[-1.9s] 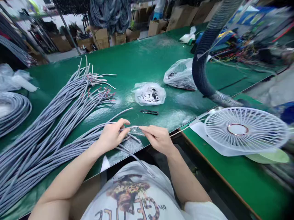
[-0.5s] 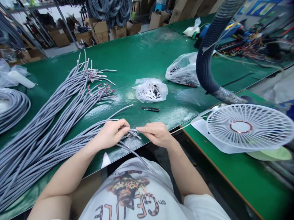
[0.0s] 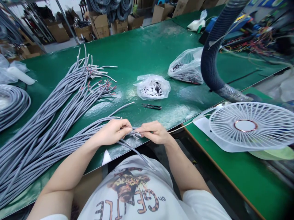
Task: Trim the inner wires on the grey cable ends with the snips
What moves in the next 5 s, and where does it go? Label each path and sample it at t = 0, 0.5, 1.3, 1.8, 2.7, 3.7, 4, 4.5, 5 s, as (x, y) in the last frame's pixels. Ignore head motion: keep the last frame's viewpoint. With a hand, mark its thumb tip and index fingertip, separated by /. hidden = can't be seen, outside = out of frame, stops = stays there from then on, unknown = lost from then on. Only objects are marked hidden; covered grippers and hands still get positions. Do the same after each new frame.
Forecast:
grey cable: (133, 129) (133, 127) (132, 123) (132, 122) (130, 122) (130, 131) (127, 117) (126, 122) (127, 119)
left hand: (131, 129)/(129, 133) (130, 127)/(131, 130) (130, 124)/(136, 124) (129, 122)/(134, 121) (127, 120)/(131, 116) (129, 133)/(134, 121) (125, 119)/(128, 115) (124, 124)/(128, 106) (125, 121)/(127, 111)
right hand: (141, 132)/(134, 134) (140, 127)/(134, 124) (145, 126)/(138, 120) (144, 126)/(141, 126) (146, 133)/(144, 135) (129, 128)/(134, 135) (131, 115)/(128, 120) (124, 125)/(124, 119) (130, 120)/(125, 121)

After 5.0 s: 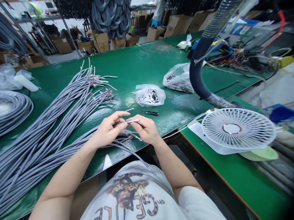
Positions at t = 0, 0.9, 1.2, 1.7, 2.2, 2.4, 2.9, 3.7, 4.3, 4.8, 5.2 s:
grey cable: (129, 122) (123, 120) (124, 119) (125, 118) (121, 113) (120, 114) (122, 116) (126, 120) (132, 126) stops
black snips: (150, 113) (150, 113) (150, 113) (150, 113) (150, 113) (150, 113) (150, 113) (148, 113) (154, 131) (146, 136) (145, 135)
thin black blade tool: hidden hidden (135, 123) (138, 117) (140, 112) (135, 117) (134, 118) (132, 121) stops
left hand: (127, 124)/(129, 115) (123, 120)/(126, 111) (124, 120)/(127, 112) (125, 118)/(129, 113) (122, 114)/(127, 114) (121, 114)/(125, 113) (124, 115)/(127, 115) (128, 119)/(129, 123) (132, 128)/(132, 129) stops
right hand: (132, 123)/(127, 124) (122, 125)/(126, 115) (126, 121)/(124, 121) (127, 118)/(126, 124) (133, 114)/(132, 115) (134, 118)/(132, 116) (127, 122)/(126, 112) (149, 115)/(148, 112) (151, 129)/(145, 131) (144, 136)/(138, 138) (142, 134)/(137, 137)

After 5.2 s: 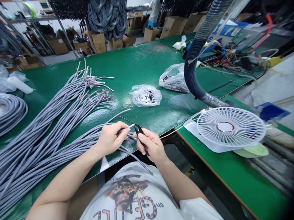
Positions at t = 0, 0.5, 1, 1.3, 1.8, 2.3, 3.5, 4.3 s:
grey cable: (130, 126) (127, 126) (129, 130) (130, 133) (131, 134) (130, 127) (130, 136) (123, 122)
black snips: (141, 136) (137, 136) (170, 120) (141, 136) (142, 132) (149, 129) (139, 139) (137, 130)
left hand: (128, 130)/(129, 131) (127, 128)/(127, 129) (128, 131)/(128, 136) (129, 133)/(128, 138) (129, 136)/(129, 139) (128, 127)/(127, 132) (130, 138)/(130, 144) (124, 123)/(125, 121)
right hand: (138, 134)/(134, 137) (137, 131)/(133, 134) (170, 114)/(166, 111) (138, 136)/(133, 133) (137, 133)/(135, 136) (136, 130)/(135, 129) (138, 138)/(134, 141) (129, 126)/(127, 129)

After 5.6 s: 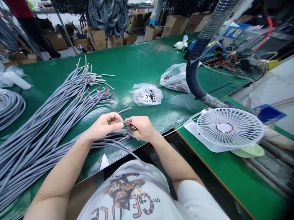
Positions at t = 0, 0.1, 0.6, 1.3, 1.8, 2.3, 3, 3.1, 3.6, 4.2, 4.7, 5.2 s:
grey cable: (124, 123) (123, 124) (122, 127) (122, 125) (124, 122) (124, 123) (126, 125) (125, 124) (124, 122) (114, 125) (107, 124) (108, 125)
black snips: (132, 127) (132, 127) (134, 131) (131, 129) (134, 134) (140, 121) (137, 114) (138, 114) (135, 119) (119, 106) (124, 124) (122, 125)
left hand: (125, 124)/(121, 125) (125, 127)/(121, 126) (123, 124)/(123, 126) (123, 123)/(123, 122) (126, 121)/(125, 121) (128, 126)/(126, 123) (128, 127)/(126, 126) (128, 126)/(125, 126) (125, 123)/(127, 122) (112, 125)/(115, 126) (105, 119)/(105, 118) (107, 122)/(108, 121)
right hand: (130, 125)/(125, 126) (130, 126)/(128, 128) (124, 130)/(130, 138) (123, 129)/(128, 138) (134, 124)/(129, 126) (133, 121)/(129, 125) (127, 118)/(132, 125) (128, 119)/(133, 126) (126, 120)/(131, 126) (118, 112)/(112, 112) (118, 128)/(111, 120) (117, 127)/(111, 122)

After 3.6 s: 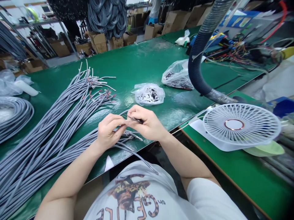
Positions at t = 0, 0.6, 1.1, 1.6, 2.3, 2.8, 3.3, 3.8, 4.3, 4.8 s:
grey cable: (125, 123) (115, 127) (109, 126) (110, 128) (111, 127) (112, 127) (120, 123) (123, 121) stops
black snips: (136, 120) (120, 108) (126, 126) (124, 126) (125, 125) (125, 125) (132, 117) (168, 93) (138, 119) (138, 116)
left hand: (126, 124)/(128, 124) (114, 127)/(117, 128) (106, 121)/(106, 120) (108, 124)/(109, 124) (111, 124)/(111, 123) (111, 123)/(112, 123) (122, 124)/(122, 125) (124, 125)/(128, 116) (129, 127)/(125, 111) (126, 124)/(124, 126)
right hand: (127, 122)/(133, 128) (119, 114)/(113, 114) (119, 130)/(113, 122) (118, 129)/(112, 124) (116, 130)/(117, 131) (116, 128)/(118, 129) (121, 122)/(122, 122) (161, 91)/(162, 86) (127, 123)/(127, 124) (127, 120)/(126, 122)

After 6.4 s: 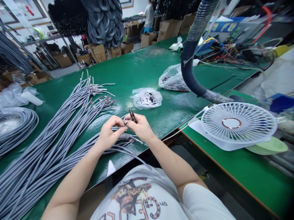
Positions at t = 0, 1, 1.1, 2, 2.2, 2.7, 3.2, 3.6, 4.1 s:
grey cable: (125, 125) (122, 126) (122, 126) (121, 124) (121, 125) (121, 128) (123, 129) (117, 129) (118, 131)
black snips: (133, 117) (134, 118) (133, 115) (131, 127) (130, 128) (132, 129) (133, 131) (127, 131) (127, 133)
left hand: (126, 127)/(123, 127) (125, 127)/(122, 119) (125, 128)/(121, 117) (122, 127)/(125, 122) (122, 129)/(126, 122) (121, 128)/(125, 115) (124, 130)/(127, 117) (117, 129)/(121, 124) (121, 128)/(121, 131)
right hand: (125, 121)/(126, 123) (124, 122)/(125, 123) (123, 121)/(126, 122) (127, 129)/(122, 125) (125, 129)/(121, 126) (126, 131)/(124, 133) (127, 132)/(124, 135) (121, 132)/(122, 134) (119, 134)/(124, 140)

